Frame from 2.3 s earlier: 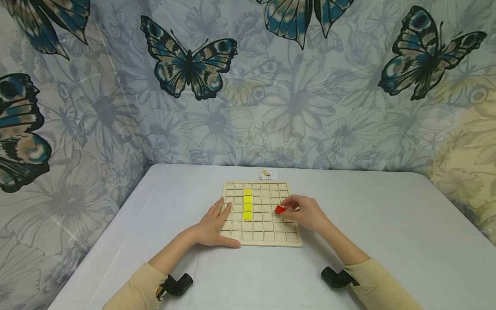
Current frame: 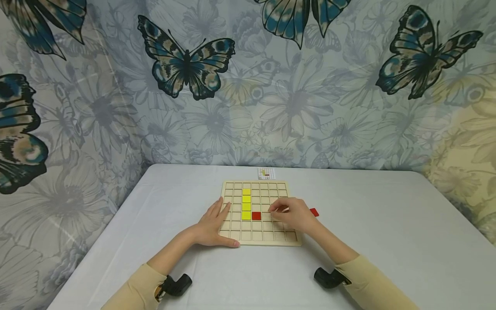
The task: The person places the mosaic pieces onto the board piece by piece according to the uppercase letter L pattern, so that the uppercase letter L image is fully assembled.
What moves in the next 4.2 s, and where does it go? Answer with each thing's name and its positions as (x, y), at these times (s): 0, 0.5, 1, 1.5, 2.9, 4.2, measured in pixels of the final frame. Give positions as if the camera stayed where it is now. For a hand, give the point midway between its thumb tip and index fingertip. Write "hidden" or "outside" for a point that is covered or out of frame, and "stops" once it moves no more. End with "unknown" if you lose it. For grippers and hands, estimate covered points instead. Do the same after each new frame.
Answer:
right hand: (278, 214) (296, 211) (313, 211) (318, 214) (318, 213) unknown

